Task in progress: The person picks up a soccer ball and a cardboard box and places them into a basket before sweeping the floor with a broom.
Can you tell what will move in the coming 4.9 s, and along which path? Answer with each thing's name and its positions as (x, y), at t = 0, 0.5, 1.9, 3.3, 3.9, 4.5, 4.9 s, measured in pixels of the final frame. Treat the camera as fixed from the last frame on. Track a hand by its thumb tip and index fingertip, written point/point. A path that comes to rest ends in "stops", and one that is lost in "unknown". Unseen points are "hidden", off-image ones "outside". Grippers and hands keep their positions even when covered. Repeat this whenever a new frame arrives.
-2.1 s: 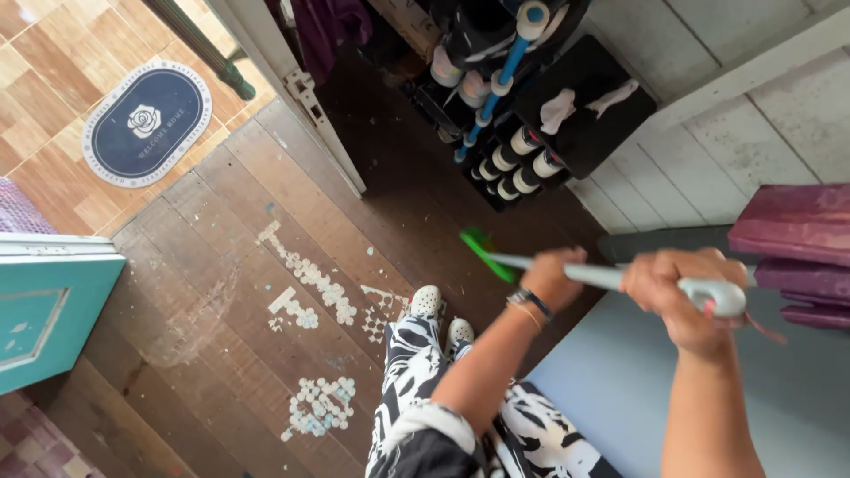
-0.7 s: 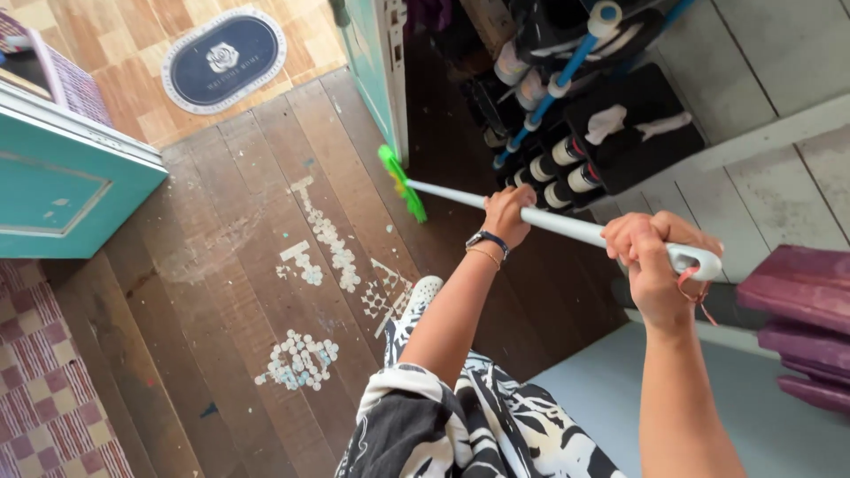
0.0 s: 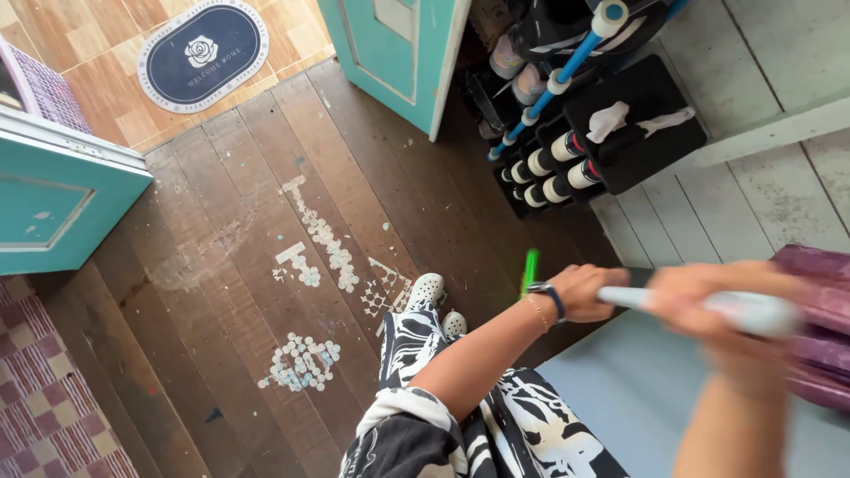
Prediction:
green broom with white handle: (591, 292) (492, 208) (441, 160) (412, 168) (424, 163) (454, 181) (408, 140)
turquoise wooden door: (396, 46) (392, 35) outside stops
left hand: (605, 300)/(619, 288) (515, 210)/(510, 205) (470, 174)/(472, 159) (420, 139)/(420, 130) (430, 137)/(424, 127) (462, 158)/(458, 145) (409, 118)/(405, 113)
right hand: (680, 305)/(693, 325) (620, 245)/(620, 270) (514, 131)/(524, 153) (483, 120)/(485, 106) (468, 110)/(482, 101) (464, 42)/(490, 30) (458, 122)/(477, 93)

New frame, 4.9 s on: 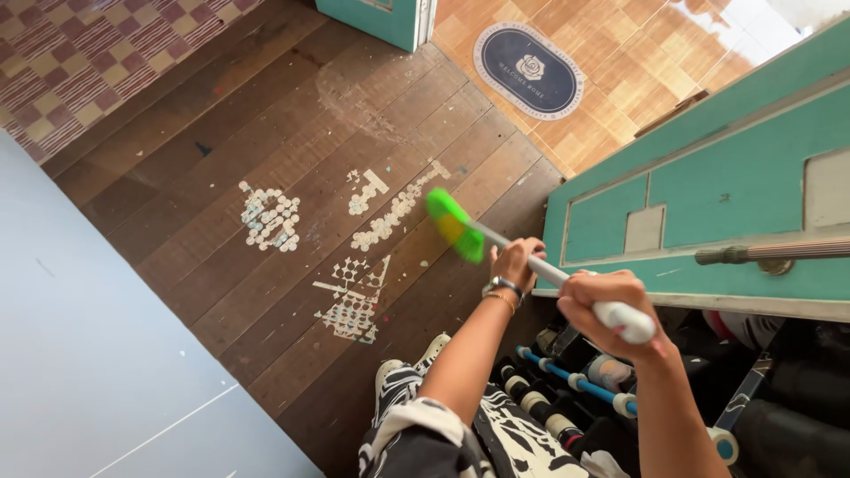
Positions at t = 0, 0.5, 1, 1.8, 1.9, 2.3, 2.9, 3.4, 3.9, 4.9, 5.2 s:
green broom with white handle: (525, 259) (445, 282) (419, 206) (360, 183) (366, 169) (327, 146) (375, 63) (298, 81) (353, 1) outside outside
left hand: (541, 254)/(544, 250) (471, 290)/(477, 280) (452, 210)/(459, 203) (403, 187)/(410, 186) (412, 172)/(417, 173) (377, 150)/(380, 156) (420, 90)/(423, 89) (339, 95)/(343, 99) (399, 25)/(402, 32) outside (273, 16)/(273, 8)
right hand: (565, 304)/(600, 315) (599, 255)/(591, 263) (411, 215)/(434, 229) (368, 160)/(378, 175) (341, 159)/(351, 167) (457, 67)/(442, 93) outside/(374, 2) outside/(387, 19) outside outside outside

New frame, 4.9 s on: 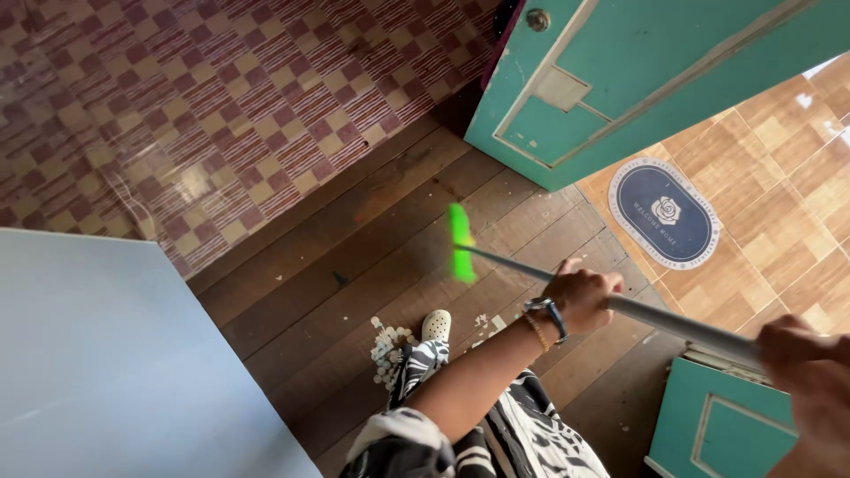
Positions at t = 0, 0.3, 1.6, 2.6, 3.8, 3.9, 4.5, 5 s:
green broom with white handle: (584, 293) (478, 267) (669, 224) (648, 266) (722, 238) (723, 225) (762, 261) (778, 236)
left hand: (605, 301)/(610, 300) (507, 281)/(510, 275) (672, 246)/(673, 247) (642, 298)/(643, 296) (690, 265)/(700, 265) (695, 250)/(701, 250) (734, 290)/(740, 292) (753, 267)/(754, 267)
right hand: (778, 341)/(769, 366) (606, 292)/(608, 310) (793, 262)/(796, 254) outside/(847, 373) (848, 258)/(838, 275) (834, 242)/(824, 264) outside outside

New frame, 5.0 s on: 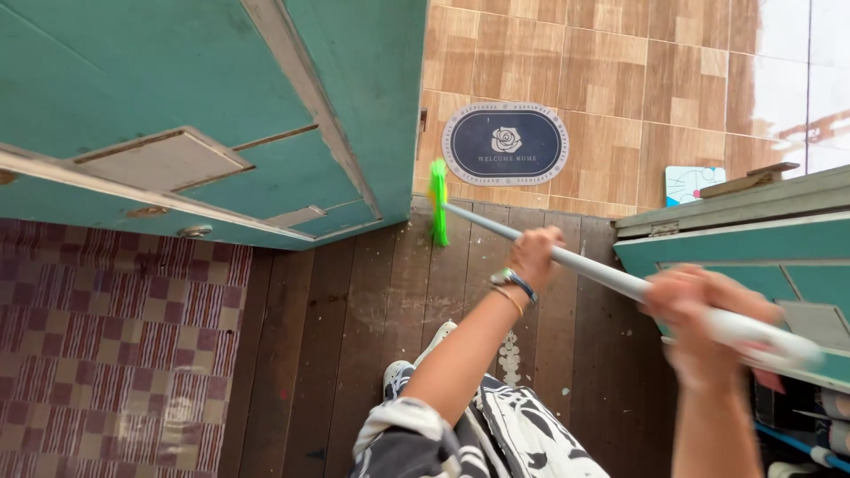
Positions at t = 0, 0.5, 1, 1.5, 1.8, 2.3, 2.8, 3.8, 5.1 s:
green broom with white handle: (542, 248) (518, 241) (540, 279) (543, 254) (540, 293) (535, 237) (541, 372) (533, 326) (530, 309)
left hand: (561, 247)/(562, 245) (532, 242)/(539, 239) (555, 282)/(565, 278) (560, 254)/(563, 250) (546, 294)/(561, 289) (542, 242)/(548, 243) (520, 411)/(538, 410) (513, 362)/(538, 360) (503, 332)/(524, 335)
right hand: (689, 288)/(681, 313) (610, 266)/(611, 290) (713, 247)/(723, 290) (716, 290)/(694, 315) (667, 259)/(678, 291) (612, 322)/(609, 314) (629, 359)/(626, 378) (586, 344)/(587, 380) (603, 385)/(582, 390)

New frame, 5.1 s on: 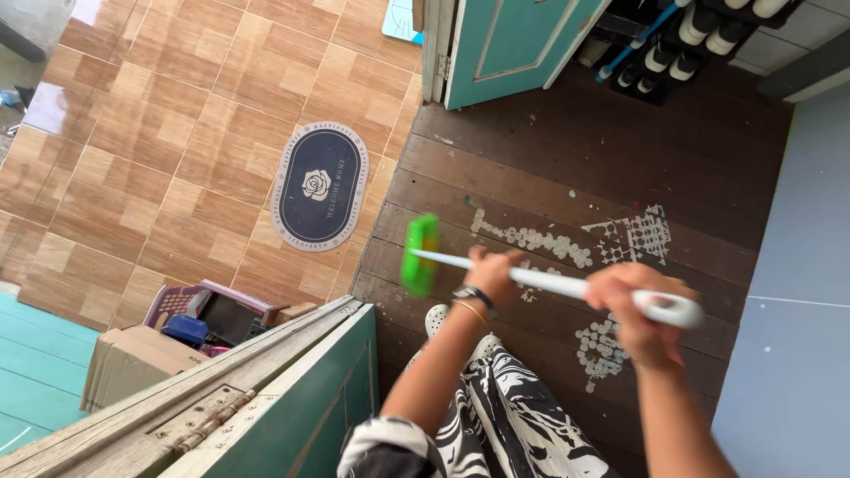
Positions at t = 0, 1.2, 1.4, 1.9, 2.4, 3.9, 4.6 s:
green broom with white handle: (505, 272) (529, 270) (618, 299) (536, 271) (619, 237) (590, 212) (631, 196)
left hand: (516, 279)/(523, 259) (534, 270)/(547, 255) (638, 312)/(654, 293) (540, 281)/(546, 264) (634, 247)/(644, 230) (582, 228)/(592, 209) (638, 217)/(646, 196)
right hand: (602, 281)/(601, 302) (711, 302)/(709, 320) (838, 361)/outside (668, 293)/(670, 317) outside (740, 198)/(739, 224) (784, 121)/(782, 136)

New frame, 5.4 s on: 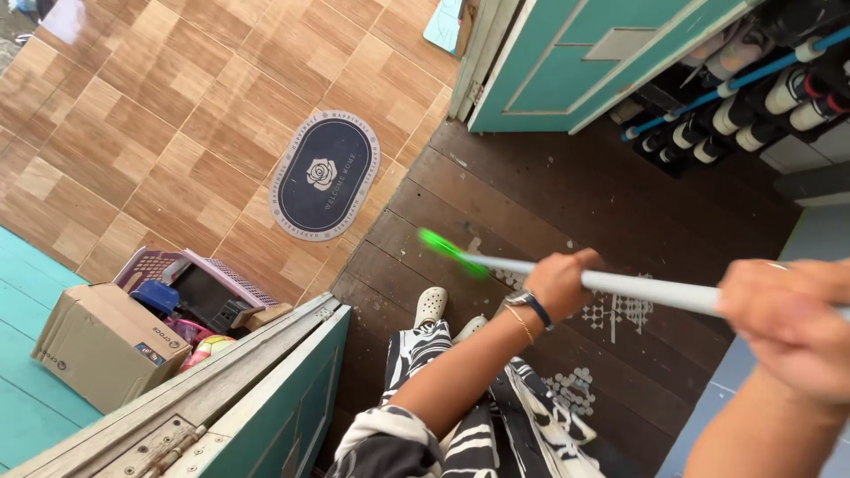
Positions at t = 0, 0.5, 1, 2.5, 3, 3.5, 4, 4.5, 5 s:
green broom with white handle: (564, 276) (485, 258) (603, 321) (514, 228) (715, 267) (575, 183) (736, 166) (601, 134) (708, 150)
left hand: (585, 284)/(593, 267) (499, 265)/(507, 244) (611, 333)/(641, 313) (514, 238)/(525, 225) (725, 293)/(743, 271) (559, 202)/(563, 181) (730, 186)/(741, 173) (592, 154)/(599, 145) (740, 143)/(733, 143)
right hand: (766, 308)/(780, 339) (593, 302)/(611, 320) unknown

